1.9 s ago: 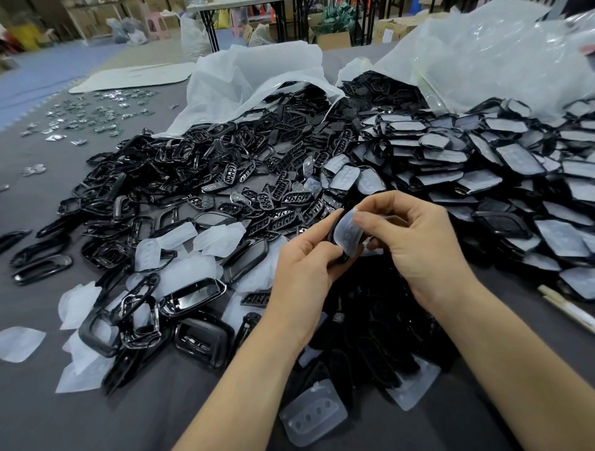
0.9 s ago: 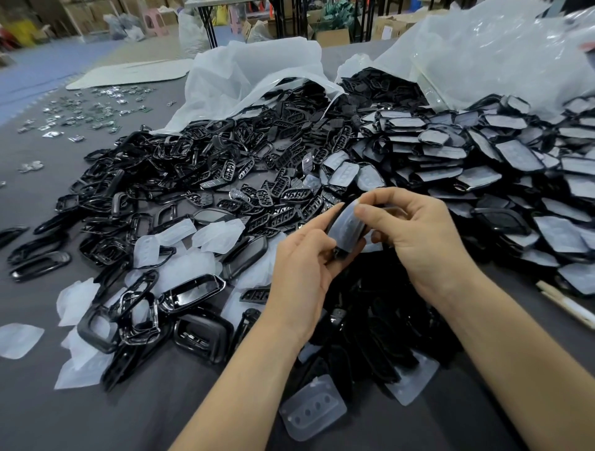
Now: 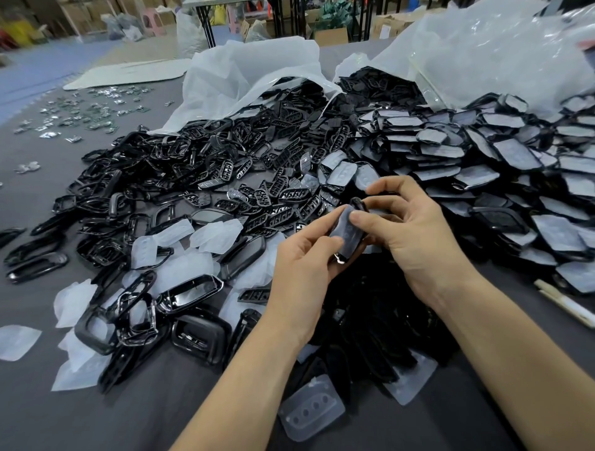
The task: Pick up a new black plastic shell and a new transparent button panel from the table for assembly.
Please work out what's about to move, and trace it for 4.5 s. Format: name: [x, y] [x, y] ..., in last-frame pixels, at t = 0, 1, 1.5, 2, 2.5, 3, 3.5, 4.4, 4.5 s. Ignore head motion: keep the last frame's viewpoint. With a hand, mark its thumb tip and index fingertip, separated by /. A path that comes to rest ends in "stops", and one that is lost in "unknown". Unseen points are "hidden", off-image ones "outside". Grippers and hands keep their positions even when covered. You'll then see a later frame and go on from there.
black plastic key shell: [351, 230] [354, 233] [353, 241] [355, 244] [356, 245] [357, 246] [359, 245] [352, 234] [348, 234]
transparent button panel: [347, 232] [350, 235] [352, 243] [355, 244] [357, 246] [358, 246] [360, 245] [351, 236] [347, 236]
left hand: [337, 240]/[357, 209] [341, 224]/[357, 215] [339, 230]/[354, 225] [343, 229]/[356, 220] [344, 231]/[356, 217] [344, 232]/[356, 217] [345, 230]/[357, 214] [337, 220]/[355, 211] [334, 225]/[346, 215]
right hand: [348, 215]/[363, 193] [351, 218]/[344, 195] [344, 224]/[343, 216] [344, 229]/[350, 219] [345, 230]/[354, 215] [345, 232]/[355, 217] [352, 225]/[357, 218] [348, 220]/[349, 208] [346, 220]/[348, 210]

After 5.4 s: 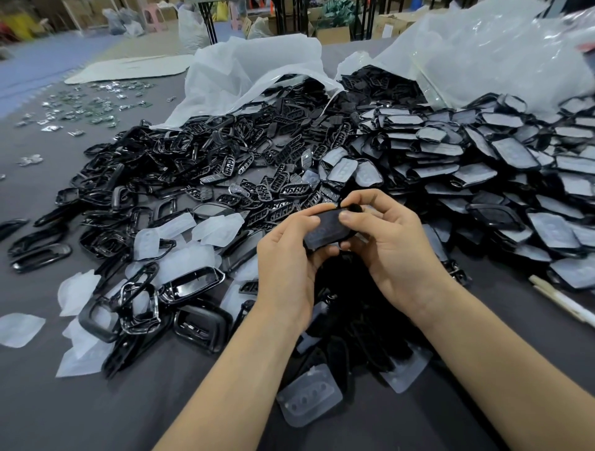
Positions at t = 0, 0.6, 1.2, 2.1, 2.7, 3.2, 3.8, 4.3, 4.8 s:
black plastic key shell: [331, 228] [333, 223] [336, 221] [336, 211] [318, 216] [326, 217] [326, 212] [321, 209] [333, 206]
transparent button panel: [328, 229] [331, 224] [335, 221] [331, 212] [320, 210] [345, 195] [355, 193] [349, 198] [363, 196]
left hand: [316, 219]/[342, 207] [313, 221]/[342, 205] [320, 211]/[343, 203] [307, 204]/[337, 200] [301, 202]/[323, 199] [305, 212]/[328, 203] [314, 218]/[318, 201] [316, 218]/[313, 203] [329, 215]/[330, 189]
right hand: [335, 216]/[343, 206] [341, 212]/[347, 203] [344, 209]/[349, 201] [359, 200]/[353, 186] [338, 204]/[346, 195] [351, 201]/[365, 197] [369, 188]/[372, 180] [365, 194]/[364, 181] [381, 180]/[375, 173]

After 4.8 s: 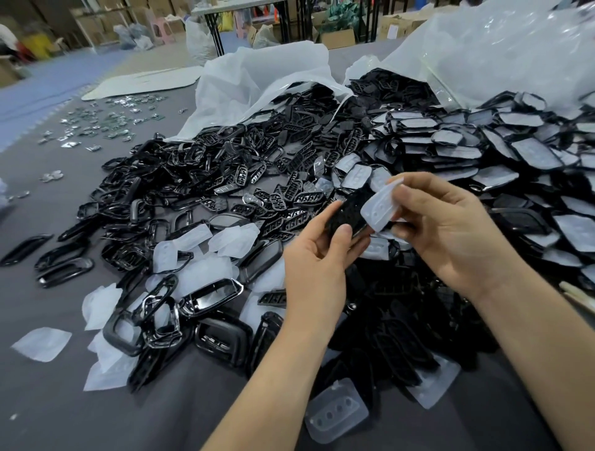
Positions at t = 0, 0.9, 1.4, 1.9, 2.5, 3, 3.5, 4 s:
black plastic key shell: [350, 216] [349, 221] [355, 218] [366, 215] [370, 220] [363, 222] [362, 227] [367, 222]
transparent button panel: [381, 206] [359, 223] [360, 223] [364, 225] [368, 228] [362, 228] [360, 230] [363, 225]
left hand: [346, 225]/[346, 198] [364, 219]/[368, 200] [367, 219]/[372, 202] [369, 223]/[373, 205] [354, 227]/[378, 212] [355, 228]/[367, 215] [353, 221]/[365, 221] [360, 225]/[364, 209]
right hand: [399, 189]/[392, 181] [365, 203]/[368, 200] [366, 204]/[376, 203] [369, 209]/[380, 194] [371, 209]/[375, 203] [361, 211]/[359, 206] [363, 215]/[359, 215] [372, 210]/[368, 216]

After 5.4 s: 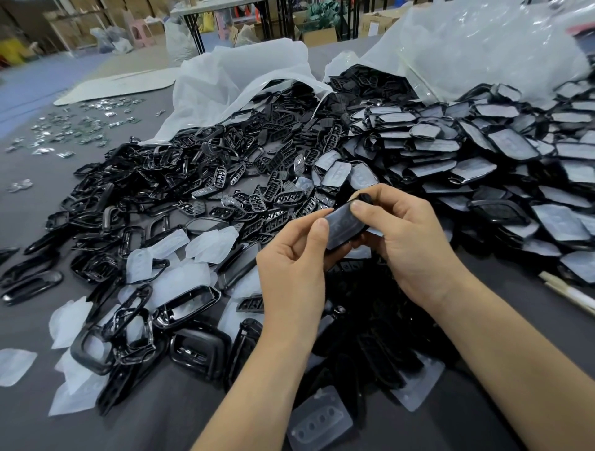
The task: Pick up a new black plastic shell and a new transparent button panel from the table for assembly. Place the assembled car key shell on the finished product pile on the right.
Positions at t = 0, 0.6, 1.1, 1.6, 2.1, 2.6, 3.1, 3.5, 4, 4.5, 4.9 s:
black plastic key shell: [344, 223] [343, 220] [337, 220] [334, 228] [342, 226] [329, 221] [354, 232] [361, 245] [349, 231] [373, 230] [370, 233]
transparent button panel: [342, 225] [340, 222] [334, 221] [331, 227] [372, 187] hidden hidden hidden hidden hidden [443, 281]
left hand: [321, 220]/[337, 211] [322, 230]/[338, 203] [314, 231]/[332, 204] [317, 230]/[333, 203] [327, 230]/[332, 212] [318, 225]/[312, 220] [361, 238]/[356, 224] [347, 238]/[350, 241] [339, 224]/[337, 198] [363, 245]/[359, 212] [359, 242]/[355, 211]
right hand: [349, 203]/[347, 212] [348, 207]/[335, 192] [342, 216]/[333, 203] [343, 224]/[341, 225] [387, 180]/[383, 184] [361, 189]/[367, 207] [342, 210]/[352, 224] [374, 217]/[375, 254] [367, 236]/[367, 232] [382, 245]/[386, 250] [386, 246]/[378, 249]

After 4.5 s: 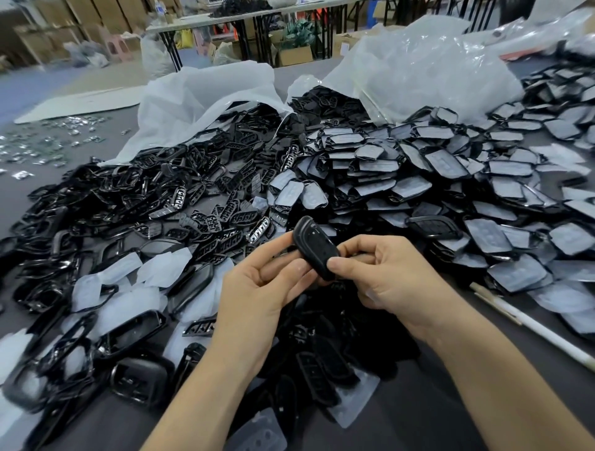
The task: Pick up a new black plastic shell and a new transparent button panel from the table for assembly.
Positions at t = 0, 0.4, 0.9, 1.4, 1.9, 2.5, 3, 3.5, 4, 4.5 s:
black plastic key shell: [317, 248] [313, 252] [314, 253] [314, 252] [307, 250] [307, 252] [314, 253] [310, 254] [317, 264] [322, 269]
transparent button panel: hidden [381, 295] [384, 295] [385, 295] [367, 300] [372, 299] [375, 298] [388, 281] [402, 263] [360, 282]
left hand: [305, 264]/[304, 231] [301, 261]/[299, 231] [302, 262]/[295, 229] [302, 261]/[296, 223] [301, 262]/[288, 221] [301, 265]/[291, 220] [312, 267]/[298, 225] [304, 262]/[294, 225] [310, 262]/[318, 239] [366, 286]/[346, 256]
right hand: [327, 262]/[330, 267] [330, 263]/[323, 266] [329, 264]/[323, 267] [334, 261]/[322, 268] [329, 261]/[317, 269] [327, 250]/[323, 270] [332, 259]/[329, 273] [364, 224]/[348, 237] [379, 227]/[363, 197] [383, 205]/[342, 160]

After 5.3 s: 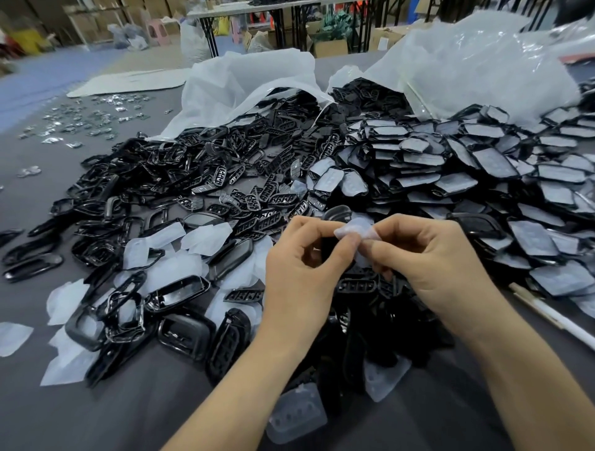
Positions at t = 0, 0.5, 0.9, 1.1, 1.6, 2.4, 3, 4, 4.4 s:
black plastic key shell: [333, 244] [340, 244] [335, 229] [314, 241] [313, 245] [326, 245] [327, 244] [334, 249] [340, 251]
transparent button panel: [357, 230] [372, 225] [380, 221] [381, 221] [380, 220] [375, 226] [348, 240] [346, 246] [365, 225]
left hand: [357, 234]/[358, 234] [347, 234]/[356, 227] [328, 235]/[330, 196] [314, 227]/[336, 201] [304, 225]/[329, 211] [334, 259]/[331, 204] [345, 256]/[339, 190] [340, 274]/[340, 203] [345, 276]/[346, 201]
right hand: [353, 246]/[355, 247] [372, 229]/[375, 238] [377, 225]/[379, 231] [378, 225]/[378, 231] [376, 228]/[379, 232] [373, 231]/[373, 241] [352, 247]/[350, 242] [348, 242]/[354, 246] [369, 226]/[374, 231]

